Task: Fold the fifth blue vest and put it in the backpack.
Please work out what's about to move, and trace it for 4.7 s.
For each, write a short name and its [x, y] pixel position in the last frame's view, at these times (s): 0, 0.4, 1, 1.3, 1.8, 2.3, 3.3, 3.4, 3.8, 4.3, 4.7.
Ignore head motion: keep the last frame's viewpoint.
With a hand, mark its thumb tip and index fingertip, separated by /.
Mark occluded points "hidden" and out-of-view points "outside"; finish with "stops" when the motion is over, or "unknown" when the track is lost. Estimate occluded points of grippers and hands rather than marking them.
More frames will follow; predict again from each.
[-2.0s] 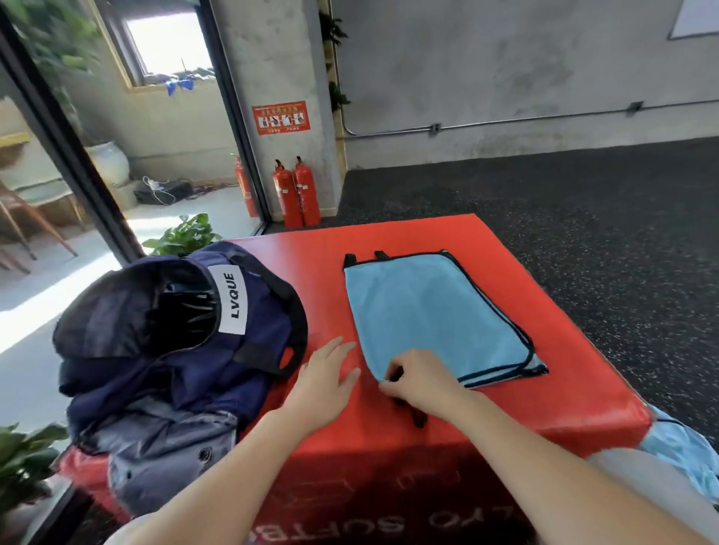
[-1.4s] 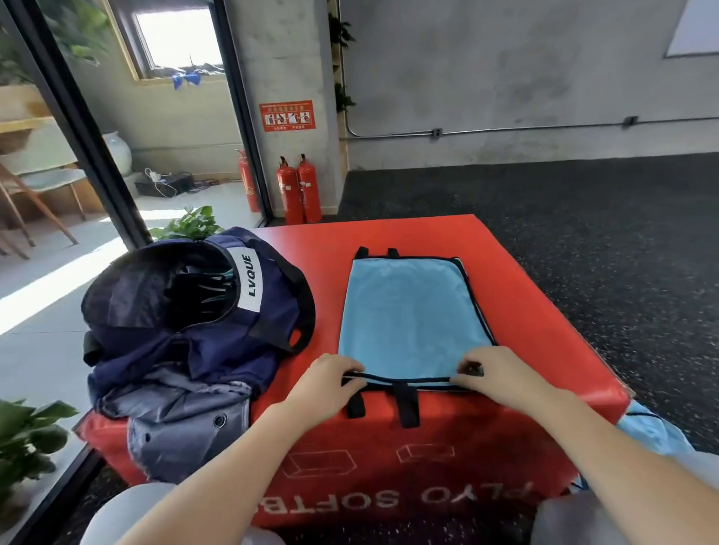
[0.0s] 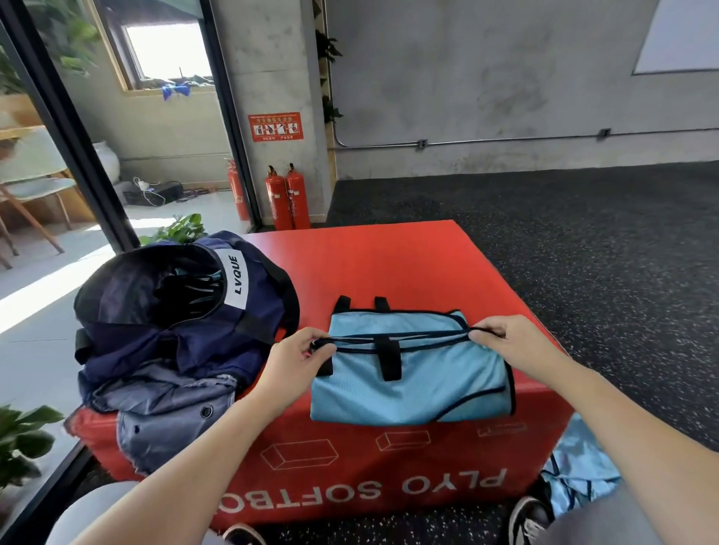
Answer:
light blue vest with black trim: [410, 371] [406, 350] [407, 360] [397, 360] [396, 358] [405, 360] [402, 355] [399, 349] [405, 344] [403, 328] [400, 337]
left hand: [332, 349]/[331, 346] [339, 311]/[341, 305] [345, 317]/[337, 304] [353, 320]/[345, 305] [361, 311]/[355, 297] [352, 312]/[351, 315] [396, 298]/[385, 306] [417, 307]/[403, 303] [433, 315]/[422, 299] [400, 350]/[391, 333] [377, 409]/[378, 383]
right hand: [471, 336]/[469, 344] [456, 304]/[454, 307] [430, 301]/[436, 293] [380, 315]/[393, 314] [373, 315]/[380, 284] [407, 318]/[411, 313] [445, 332]/[451, 330] [444, 342]/[454, 341] [445, 349]/[463, 351] [441, 357]/[446, 354] [447, 403]/[440, 375]

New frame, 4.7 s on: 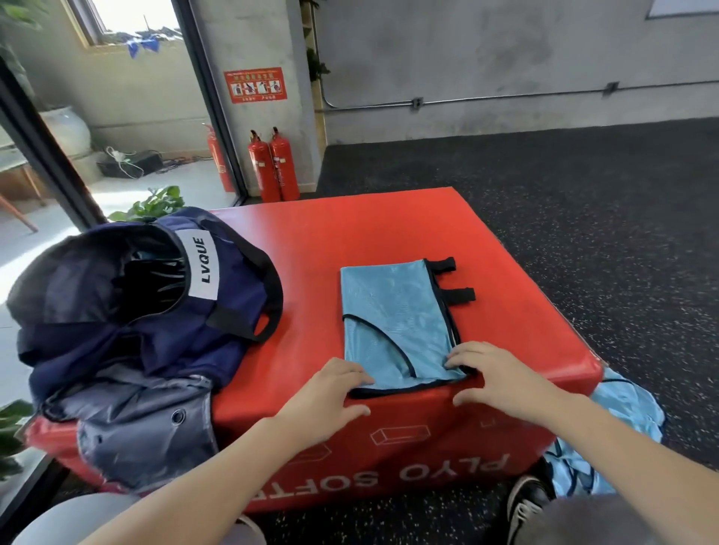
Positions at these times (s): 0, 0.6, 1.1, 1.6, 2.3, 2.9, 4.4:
light blue vest with black trim: [395, 326] [405, 343] [406, 327] [406, 330] [403, 330] [402, 326] [397, 287]
left hand: [371, 410]/[372, 379] [359, 364]/[359, 367] [356, 295]/[358, 297] [364, 305]/[350, 287] [352, 340]/[361, 343] [364, 313]/[371, 311] [382, 313]/[378, 315]
right hand: [449, 400]/[441, 368] [461, 362]/[471, 374] [444, 286]/[444, 293] [427, 291]/[434, 297] [428, 293]/[435, 292] [399, 340]/[416, 341] [418, 328]/[420, 314]

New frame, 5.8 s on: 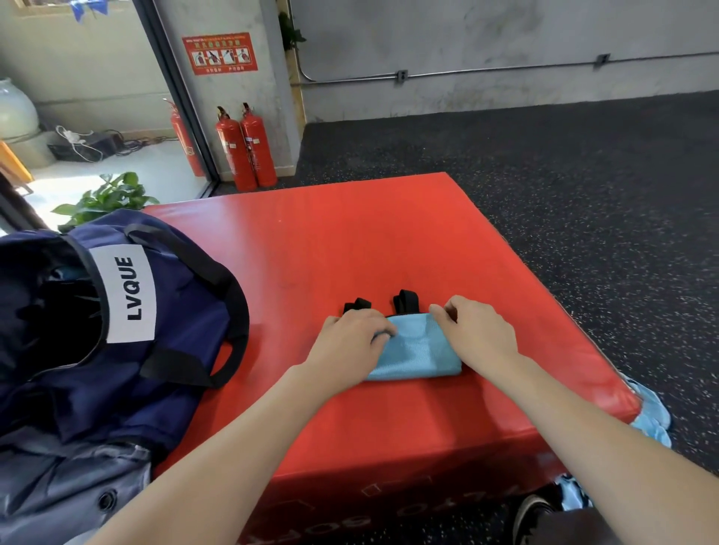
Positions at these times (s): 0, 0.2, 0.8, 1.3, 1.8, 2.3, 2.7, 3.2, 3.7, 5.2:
light blue vest with black trim: [409, 346] [392, 344] [393, 351] [384, 369] [343, 344] [223, 379] outside outside outside outside
left hand: [384, 329]/[397, 332] [373, 326]/[366, 340] [392, 359]/[390, 333] [360, 354]/[367, 343] [322, 338]/[327, 310] [237, 373]/[225, 322] outside outside [23, 264]/[26, 242] [413, 336]/[402, 293]
right hand: [433, 304]/[446, 318] [435, 303]/[447, 315] [395, 357]/[408, 347] [407, 356]/[396, 340] [390, 343]/[397, 315] [322, 331]/[312, 332] [97, 361]/[84, 347] [12, 295]/[22, 277] [76, 259]/[87, 246] [458, 356]/[464, 324]

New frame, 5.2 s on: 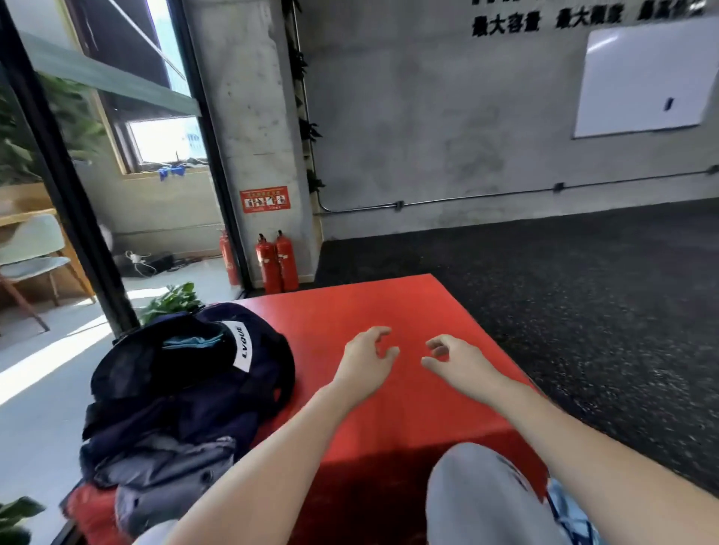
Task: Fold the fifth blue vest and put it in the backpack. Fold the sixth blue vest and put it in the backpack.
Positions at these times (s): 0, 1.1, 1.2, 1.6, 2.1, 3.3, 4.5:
light blue vest with black trim: hidden [598, 461] [598, 461] [590, 464] [590, 457] [636, 334] [388, 251]
left hand: [397, 349]/[391, 330] [600, 519]/[587, 504] [592, 524]/[581, 513] [575, 540]/[555, 520] [578, 524]/[564, 508] [563, 225]/[569, 224] [231, 61]/[226, 59]
right hand: [421, 360]/[426, 348] [620, 527]/[619, 531] [607, 523]/[602, 524] [559, 512]/[569, 516] [587, 499]/[591, 506] [691, 171]/[679, 179] [519, 72]/[533, 71]

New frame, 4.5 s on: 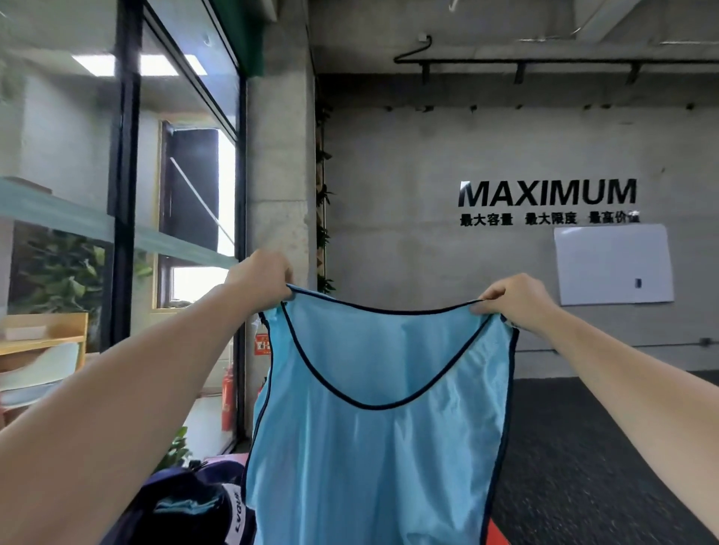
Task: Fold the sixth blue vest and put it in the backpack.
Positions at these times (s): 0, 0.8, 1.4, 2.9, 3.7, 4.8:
light blue vest with black trim: [382, 438] [371, 493] [374, 527] [377, 542] [375, 499] [378, 511]
left hand: [290, 293]/[287, 292] [314, 400]/[311, 397] [339, 429]/[339, 417] outside [315, 431]/[321, 431] outside
right hand: [471, 311]/[479, 310] [429, 397]/[430, 398] [403, 431]/[403, 420] outside [432, 439]/[429, 438] outside

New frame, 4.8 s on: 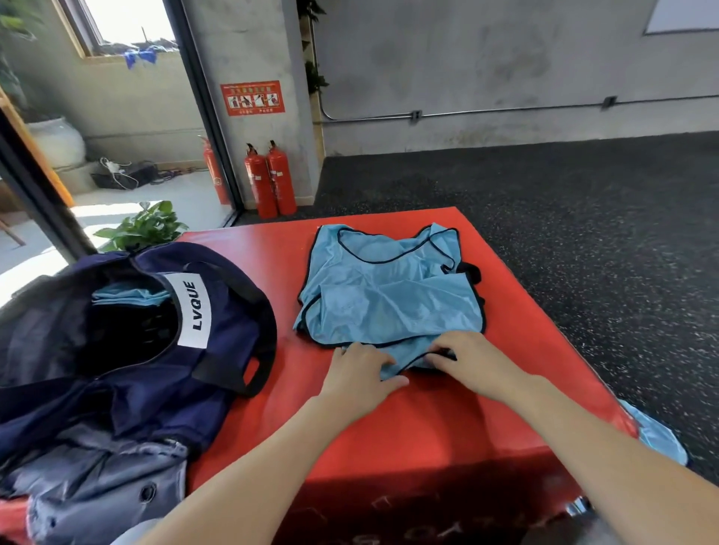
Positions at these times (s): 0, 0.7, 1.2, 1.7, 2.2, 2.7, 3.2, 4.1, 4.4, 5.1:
light blue vest with black trim: [390, 292] [391, 281] [390, 289] [396, 329] [389, 327] [390, 326] [389, 326] [398, 329] [396, 330] [395, 320]
left hand: [407, 374]/[393, 366] [306, 299]/[316, 293] [281, 333]/[303, 329] [299, 416]/[323, 420] [314, 366]/[328, 359] [332, 341]/[335, 340] [322, 336]/[330, 331] [301, 404]/[320, 412] [324, 416]/[330, 410] [317, 391]/[324, 385]
right hand: [426, 357]/[425, 359] [496, 312]/[486, 301] [521, 329]/[514, 323] [530, 394]/[525, 403] [395, 362]/[392, 366] [344, 360]/[352, 346] [441, 323]/[433, 314] [556, 390]/[535, 396] [536, 414]/[525, 404] [545, 392]/[529, 388]

